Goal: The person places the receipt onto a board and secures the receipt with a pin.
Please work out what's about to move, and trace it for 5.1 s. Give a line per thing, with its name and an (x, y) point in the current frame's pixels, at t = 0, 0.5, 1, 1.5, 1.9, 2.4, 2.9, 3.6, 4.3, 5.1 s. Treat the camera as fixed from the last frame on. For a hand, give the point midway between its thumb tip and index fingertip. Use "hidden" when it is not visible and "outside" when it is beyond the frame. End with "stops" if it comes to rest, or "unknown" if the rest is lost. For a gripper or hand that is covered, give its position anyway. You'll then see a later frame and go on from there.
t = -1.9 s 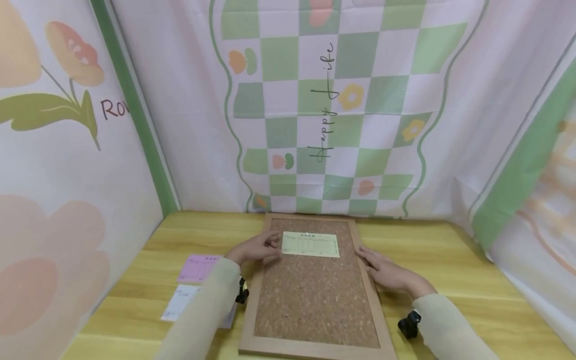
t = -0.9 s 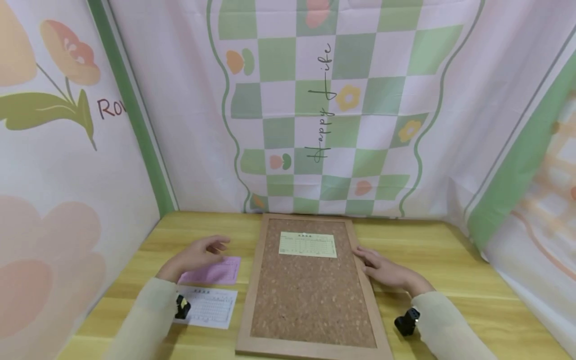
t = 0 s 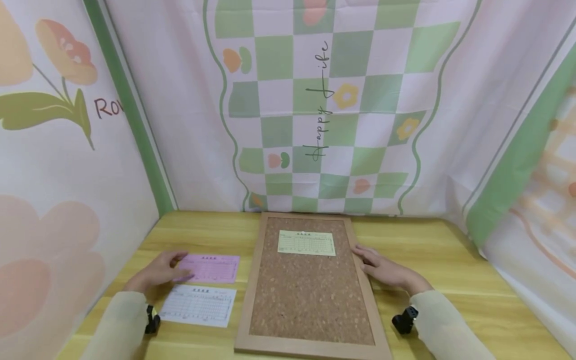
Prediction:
pink receipt: (207, 268) (206, 268) (206, 267) (206, 267) (205, 267) (205, 266) (204, 264) (207, 258) (209, 249) (226, 249)
left hand: (202, 263) (202, 263) (202, 262) (201, 262) (200, 262) (196, 258) (191, 258) (194, 249) (196, 240) (212, 242)

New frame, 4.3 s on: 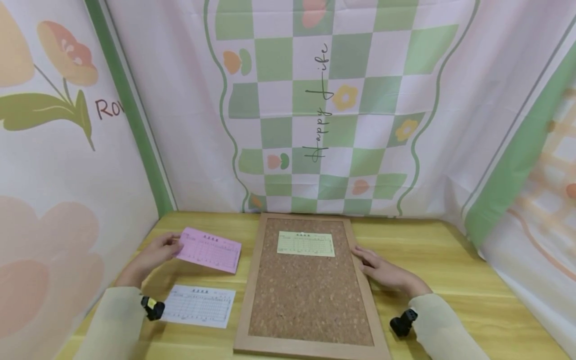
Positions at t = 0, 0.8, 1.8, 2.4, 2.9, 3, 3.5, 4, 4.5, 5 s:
pink receipt: (209, 250) (225, 250) (252, 252) (267, 254) (280, 253) (282, 253) (288, 252) (294, 253) (300, 257) (305, 262)
left hand: (196, 240) (212, 243) (239, 243) (253, 245) (265, 244) (267, 243) (272, 242) (276, 245) (282, 251) (287, 257)
right hand: (367, 255) (367, 256) (364, 255) (352, 252) (334, 253) (330, 255) (330, 261) (336, 261) (345, 263) (348, 267)

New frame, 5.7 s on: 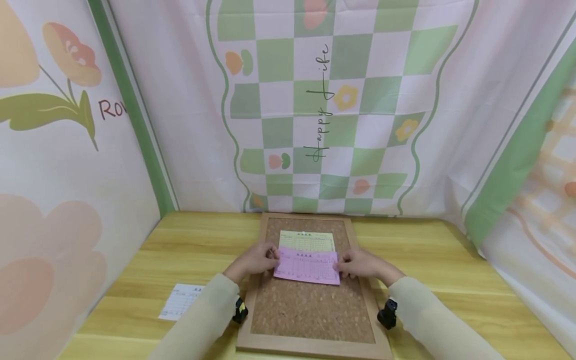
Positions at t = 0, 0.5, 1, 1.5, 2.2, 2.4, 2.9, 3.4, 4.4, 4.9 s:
right hand: (350, 270) (351, 272) (351, 272) (352, 272) (352, 272) (352, 272) (352, 272) (352, 271) (376, 259) (403, 262)

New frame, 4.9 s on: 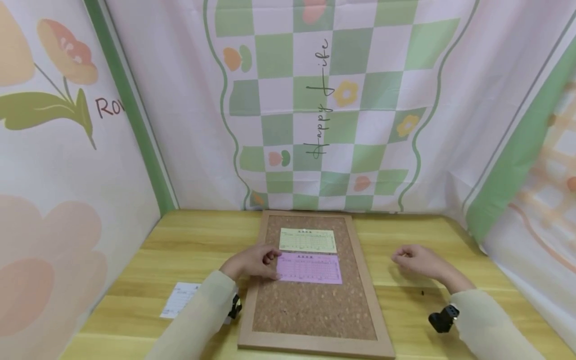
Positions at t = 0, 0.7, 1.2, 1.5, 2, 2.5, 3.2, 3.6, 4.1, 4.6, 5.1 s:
small push pin: (401, 273) (401, 273) (402, 274) (402, 273) (401, 271) (397, 265) (381, 259) (365, 257) (346, 254) (328, 252) (313, 252)
right hand: (404, 259) (416, 270) (417, 273) (417, 274) (416, 273) (409, 265) (394, 259) (377, 256) (358, 253) (341, 252) (326, 251)

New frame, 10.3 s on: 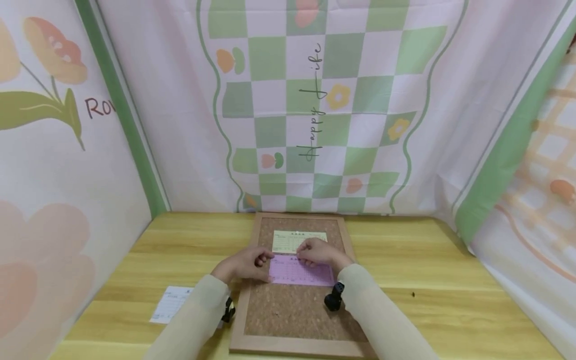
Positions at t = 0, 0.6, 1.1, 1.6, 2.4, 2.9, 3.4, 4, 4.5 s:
left hand: (285, 268) (285, 267) (285, 267) (284, 268) (284, 267) (284, 267) (284, 267) (275, 267) (252, 273)
right hand: (309, 254) (312, 255) (316, 258) (339, 259) (363, 267) stops

